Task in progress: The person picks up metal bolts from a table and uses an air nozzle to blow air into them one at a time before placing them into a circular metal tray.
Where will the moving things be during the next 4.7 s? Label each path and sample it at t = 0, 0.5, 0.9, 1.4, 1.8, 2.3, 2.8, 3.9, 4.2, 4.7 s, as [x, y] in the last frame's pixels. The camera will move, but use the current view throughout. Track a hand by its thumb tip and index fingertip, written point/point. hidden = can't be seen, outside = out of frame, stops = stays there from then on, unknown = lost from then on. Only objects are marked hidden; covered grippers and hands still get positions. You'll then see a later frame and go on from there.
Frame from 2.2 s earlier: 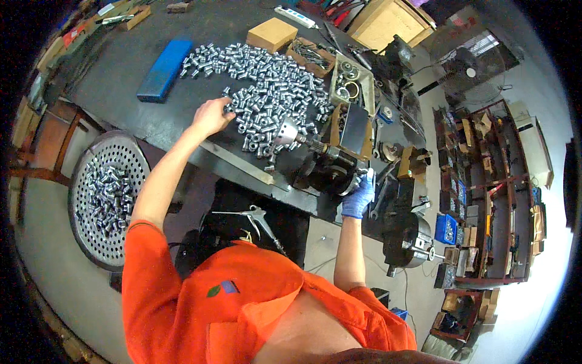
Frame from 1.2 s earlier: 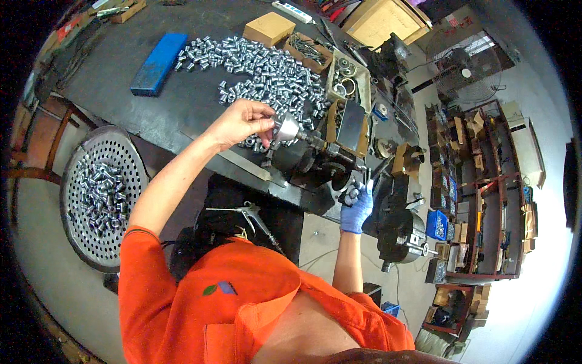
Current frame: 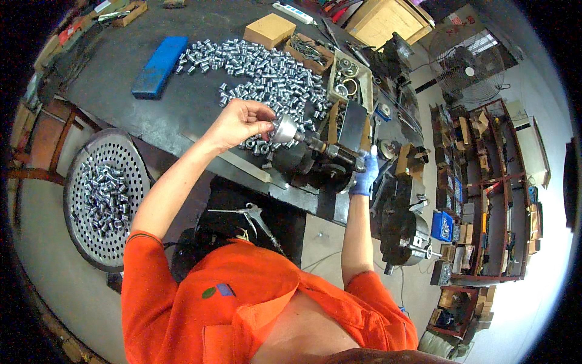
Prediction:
small silver metal bolt: [274, 124] [274, 122] [275, 121] [273, 121] [274, 121] [274, 122] [275, 121] [269, 121] [242, 135] [221, 176]
hand drill crank handle: [362, 162] [357, 184] [358, 172] [359, 189] [355, 187] [367, 193] [362, 161] [358, 181] stops
left hand: [271, 127]/[274, 119] [272, 123]/[273, 125] [276, 116]/[269, 135] [274, 113]/[272, 132] [275, 113]/[269, 134] [276, 116]/[268, 131] [275, 115]/[269, 132] [270, 115]/[271, 118] [239, 131]/[244, 129] [215, 177]/[225, 168]
right hand: [375, 149]/[363, 152] [369, 174]/[360, 179] [365, 167]/[357, 164] [374, 181]/[363, 185] [371, 174]/[361, 178] [384, 187]/[369, 188] [372, 149]/[363, 153] [372, 174]/[362, 178] [338, 198]/[338, 196] [257, 215]/[256, 222]

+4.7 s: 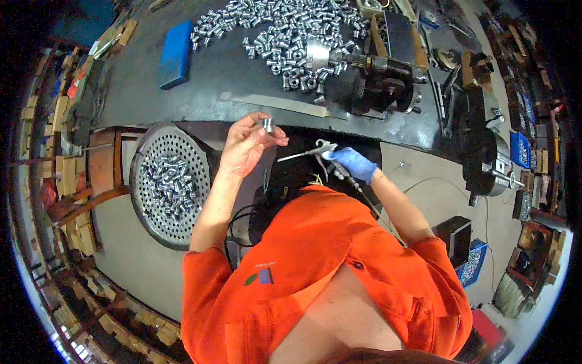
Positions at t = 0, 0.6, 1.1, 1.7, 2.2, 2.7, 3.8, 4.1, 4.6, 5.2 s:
silver air blow gun: [326, 152] [369, 167] [364, 170] [363, 164] [346, 161] [315, 158] stops
small silver metal bolt: [267, 125] [293, 146] [289, 137] [290, 145] [275, 135] [281, 87] [307, 53] [309, 54] [304, 52] [308, 56]
hand drill crank handle: [418, 95] [418, 95] [418, 95] [418, 95] [418, 95] [418, 95] [422, 108] [424, 110] [444, 74] [425, 106]
left hand: [261, 128]/[271, 115] [292, 153]/[296, 139] [283, 140]/[295, 133] [288, 153]/[291, 139] [272, 137]/[278, 132] [282, 92]/[277, 85] [302, 56]/[307, 48] [304, 56]/[309, 49] [301, 56]/[304, 50] [304, 60]/[306, 50]
right hand: [326, 155]/[327, 162] [359, 183]/[358, 175] [353, 183]/[355, 180] [353, 178]/[357, 176] [341, 177]/[347, 173] [370, 155]/[368, 151] [445, 98]/[430, 96] [449, 97]/[434, 102] [470, 55]/[452, 60] [441, 88]/[428, 90]

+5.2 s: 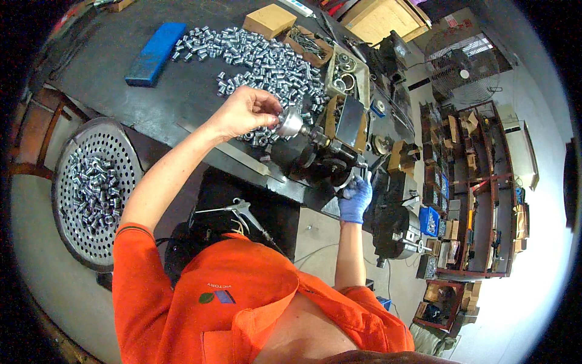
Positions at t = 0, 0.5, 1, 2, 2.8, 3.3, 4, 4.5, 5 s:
hand drill crank handle: [356, 185] [359, 167] [370, 187] [363, 190] [355, 183] [363, 191] [376, 183] [365, 152] [361, 190]
left hand: [275, 121]/[280, 113] [276, 119]/[279, 112] [275, 116]/[276, 113] [171, 134]/[168, 125] [273, 118]/[279, 114] [276, 117]/[283, 113] [274, 117]/[280, 115] [276, 115]/[279, 116] [282, 109]/[280, 116]
right hand: [371, 171]/[359, 171] [368, 153]/[358, 155] [400, 179]/[384, 181] [382, 183]/[370, 185] [369, 175]/[358, 177] [383, 184]/[368, 185] [400, 175]/[380, 175] [379, 137]/[367, 143] [373, 181]/[365, 180]

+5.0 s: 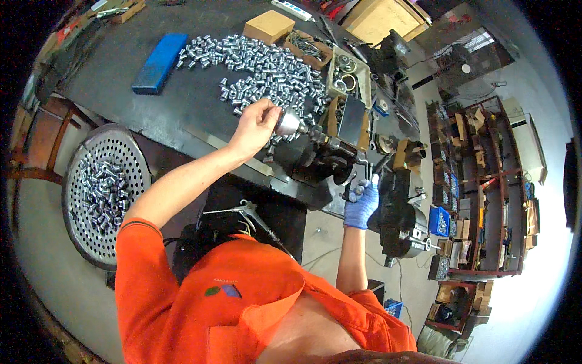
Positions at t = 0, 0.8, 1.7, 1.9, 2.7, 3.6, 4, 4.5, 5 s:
silver air blow gun: [248, 210] [248, 210] [248, 210] [250, 211] [294, 220] [287, 217] [292, 217] [292, 207] [216, 170]
small silver metal bolt: [277, 115] [276, 114] [248, 129] [227, 146] [226, 187] [226, 200] [219, 151] [221, 130] [221, 129]
hand drill crank handle: [361, 187] [379, 184] [355, 177] stops
left hand: [280, 111]/[279, 118] [279, 108]/[276, 113] [241, 123]/[245, 122] [220, 142]/[231, 135] [226, 194]/[227, 182] [225, 205]/[224, 197] [218, 159]/[219, 148] [219, 132]/[220, 117] [241, 185]/[235, 175]
right hand: [377, 180]/[368, 179] [405, 174]/[390, 178] [331, 210]/[333, 207] [254, 223]/[266, 216] [285, 229]/[284, 223] [280, 228]/[283, 228] [286, 226]/[286, 232] [285, 223]/[282, 217] [236, 210]/[236, 169]

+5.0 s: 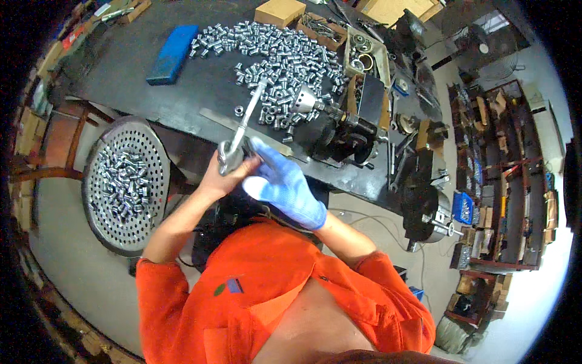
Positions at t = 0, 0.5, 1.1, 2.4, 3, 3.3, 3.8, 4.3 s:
silver air blow gun: [234, 151] [228, 152] [222, 147] [268, 170] [317, 179] [319, 182] [312, 196] [294, 194]
small silver metal bolt: [239, 111] [239, 111] [239, 111] [239, 111] [239, 111] [238, 108] [246, 179] [248, 157]
hand drill crank handle: [373, 155] [373, 155] [372, 150] [385, 154] stops
left hand: [259, 164]/[254, 155] [255, 179]/[252, 169] [248, 176]/[247, 165] [284, 192]/[273, 177] [231, 121]/[227, 110] [246, 115]/[239, 111] [249, 170]/[248, 178] [250, 153]/[252, 152]
right hand: [253, 188]/[254, 148] [399, 162]/[384, 161] [392, 133]/[381, 131] [264, 205]/[265, 178] [325, 203]/[310, 201] [312, 199]/[308, 189] [307, 210]/[304, 199] [288, 208]/[290, 206]

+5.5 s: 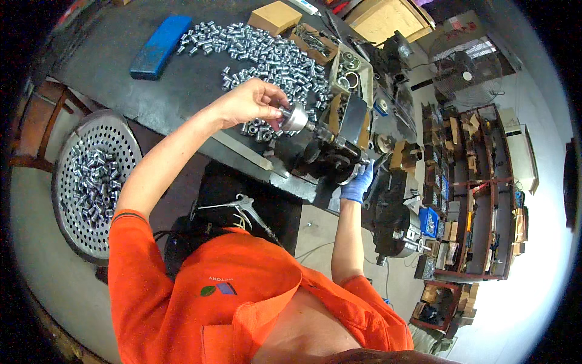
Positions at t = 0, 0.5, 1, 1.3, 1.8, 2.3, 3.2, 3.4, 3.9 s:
small silver metal bolt: [285, 113] [285, 111] [287, 112] [284, 111] [287, 111] [134, 152] hidden hidden hidden
hand drill crank handle: [358, 172] [383, 173] [367, 152] [382, 154] [357, 169] [375, 187] [356, 182] stops
left hand: [280, 115]/[288, 108] [280, 114]/[283, 108] [283, 115]/[287, 110] [282, 109]/[283, 109] [288, 106]/[288, 105] [132, 145]/[132, 144] [209, 123]/[205, 109] [243, 129]/[234, 117] [242, 126]/[243, 118]
right hand: [374, 160]/[362, 155] [411, 163]/[392, 161] [382, 136]/[368, 139] [408, 145]/[392, 143] [367, 153]/[360, 149] [406, 183]/[391, 176] [370, 188]/[359, 180] stops

